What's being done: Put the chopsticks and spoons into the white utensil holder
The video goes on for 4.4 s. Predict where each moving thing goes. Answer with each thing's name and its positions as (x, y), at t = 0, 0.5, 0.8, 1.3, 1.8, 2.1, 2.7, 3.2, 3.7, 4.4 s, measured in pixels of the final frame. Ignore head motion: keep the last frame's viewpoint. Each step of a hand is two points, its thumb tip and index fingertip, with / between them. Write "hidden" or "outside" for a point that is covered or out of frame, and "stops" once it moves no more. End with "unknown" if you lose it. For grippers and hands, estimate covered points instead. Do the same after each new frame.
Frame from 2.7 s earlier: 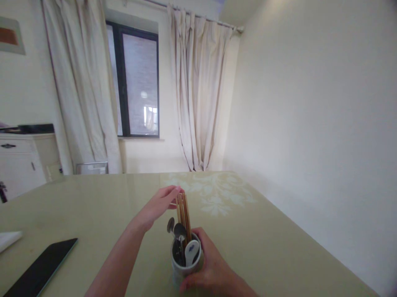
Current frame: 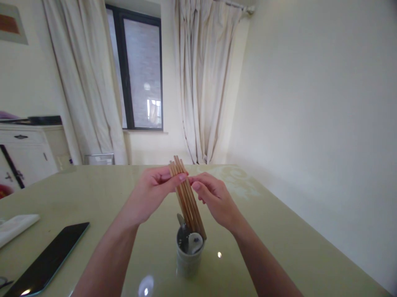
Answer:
bundle of wooden chopsticks: (188, 199) (169, 184) (161, 200) (154, 231) (164, 236) (164, 233) (170, 230) (174, 228) stops
round metal spoon: (186, 214) (186, 214) (186, 214) (186, 214) (186, 214) (186, 214) (186, 214) (186, 214) (186, 214) (203, 212)
left hand: (189, 177)/(190, 179) (170, 165)/(173, 163) (164, 174)/(167, 185) (178, 204)/(170, 209) (179, 211)/(174, 207) (161, 238)/(163, 220) (179, 261)/(184, 227) (177, 266)/(185, 232) (174, 266)/(181, 235) (170, 215)/(174, 217)
right hand: (189, 183)/(185, 185) (163, 194)/(169, 211) (166, 211)/(170, 218) (199, 210)/(196, 205) (201, 210)/(192, 210) (204, 208)/(192, 208) (204, 209)/(192, 210) (198, 210)/(191, 211) (196, 212)/(193, 212) (195, 212)/(195, 217)

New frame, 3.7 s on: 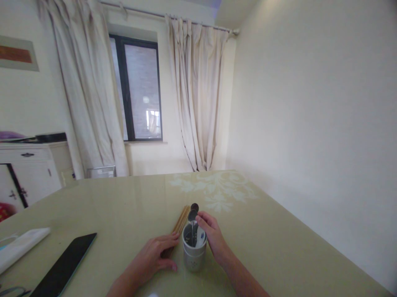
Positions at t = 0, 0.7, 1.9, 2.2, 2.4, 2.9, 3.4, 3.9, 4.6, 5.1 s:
white ceramic spoon: (201, 237) (201, 237) (201, 237) (201, 237) (201, 237) (201, 237) (201, 237) (201, 237) (200, 236) (202, 210)
oval metal spoon: (192, 224) (192, 225) (164, 221) (167, 222) (168, 223) (165, 227) (161, 232) stops
round metal spoon: (195, 210) (199, 212) (202, 219) (206, 219) (213, 212) (187, 192) (168, 199) (165, 217) (169, 217) (165, 214)
left hand: (178, 272)/(184, 242) (172, 221)/(176, 224) (163, 222)/(166, 217) (165, 225)/(167, 221) (166, 226)/(168, 226) (180, 195)/(183, 189) (170, 201)/(169, 206) (160, 219)/(162, 222) (162, 222)/(163, 223) (181, 187)/(184, 189)
right hand: (196, 217)/(193, 218) (195, 217)/(195, 222) (207, 210)/(202, 211) (215, 206)/(210, 209) (222, 199)/(218, 199) (190, 187)/(189, 189) (196, 220)/(198, 209) (198, 234)/(197, 218) (208, 229)/(199, 219) (211, 201)/(207, 204)

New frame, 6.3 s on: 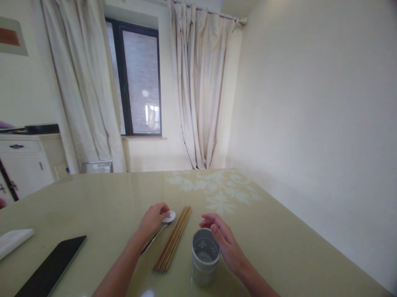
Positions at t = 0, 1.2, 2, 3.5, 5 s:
white utensil holder: (205, 259) (197, 251) (195, 247) (195, 253) (195, 253)
wooden chopstick: hidden hidden hidden (207, 193) (193, 223)
left hand: (168, 212)/(168, 214) (169, 239)/(177, 235) (170, 234)/(174, 234) (194, 189)/(193, 202) (189, 190)/(187, 191)
right hand: (213, 224)/(203, 219) (194, 267)/(192, 230) (193, 277)/(192, 226) (216, 171)/(212, 171) (200, 181)/(194, 183)

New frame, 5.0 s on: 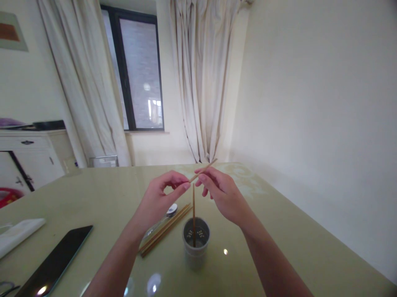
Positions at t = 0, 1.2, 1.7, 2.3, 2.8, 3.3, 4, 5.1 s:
wooden chopstick: (192, 179) (197, 213) (197, 213) (197, 213) hidden hidden hidden hidden
wooden chopstick: hidden (176, 215) (204, 192) (202, 210) hidden hidden hidden hidden
wooden chopstick: hidden hidden hidden hidden (167, 213) (203, 193) (202, 210) hidden
left hand: (189, 183)/(187, 184) (180, 209)/(178, 213) (194, 188)/(195, 197) (171, 220)/(175, 219) (176, 200)/(172, 204) (189, 193)/(187, 203) (169, 221)/(172, 219) (198, 197)/(192, 198)
right hand: (200, 174)/(195, 176) (195, 194)/(201, 208) (213, 166)/(212, 176) (198, 188)/(198, 196) (205, 176)/(203, 181) (215, 166)/(214, 173) (202, 189)/(202, 202) (203, 171)/(200, 176)

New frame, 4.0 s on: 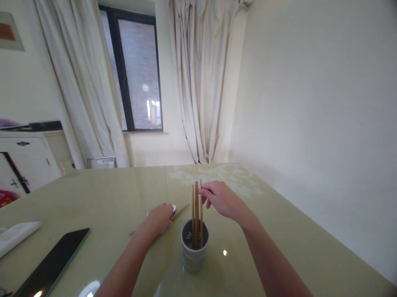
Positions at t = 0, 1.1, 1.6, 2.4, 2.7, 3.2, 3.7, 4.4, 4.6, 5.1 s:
white ceramic spoon: (173, 208) (173, 208) (173, 208) (173, 208) (173, 208) (173, 208) (169, 211) (165, 209) (169, 185) (194, 203)
wooden chopstick: hidden (190, 201) (207, 202) hidden hidden hidden hidden hidden hidden hidden
wooden chopstick: hidden (148, 241) (148, 241) (168, 216) (183, 200) (197, 202) (198, 214) hidden hidden hidden
left hand: (168, 222)/(170, 221) (197, 199)/(190, 199) (165, 218)/(166, 219) (176, 209)/(171, 210) (191, 197)/(186, 199) (171, 206)/(172, 200) (167, 213)/(168, 209) (161, 204)/(163, 206) (169, 185)/(167, 188) (180, 191)/(177, 202)
right hand: (200, 190)/(201, 203) (202, 172)/(199, 177) (209, 175)/(210, 183) (204, 181)/(209, 194) (199, 175)/(199, 182) (207, 175)/(207, 185) (195, 191)/(200, 204) (198, 184)/(203, 197) (198, 177)/(200, 184) (200, 188)/(200, 193)

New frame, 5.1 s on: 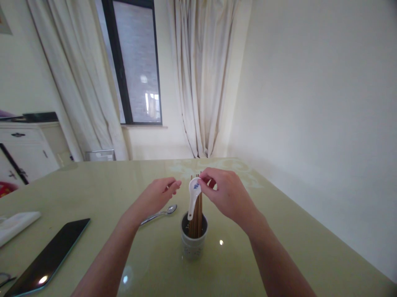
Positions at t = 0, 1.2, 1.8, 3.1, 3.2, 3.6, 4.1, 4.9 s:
white ceramic spoon: (194, 195) (193, 226) stops
oval metal spoon: (159, 214) (159, 214) hidden (183, 186) (188, 187) (206, 194) (203, 212) (202, 214)
round metal spoon: (158, 214) (162, 207) (190, 187) (189, 202) stops
left hand: (180, 184)/(177, 194) (157, 208)/(159, 209) (192, 181)/(191, 187) (191, 181)/(188, 183) (195, 184)/(193, 187) (192, 188)/(193, 188) (193, 190)/(193, 194) (175, 178)/(186, 169)
right hand: (201, 181)/(200, 185) (193, 206)/(201, 215) (204, 167)/(201, 171) (195, 174)/(193, 174) (200, 172)/(197, 177) (211, 172)/(208, 182) (203, 199)/(210, 209) (213, 214)/(214, 229)

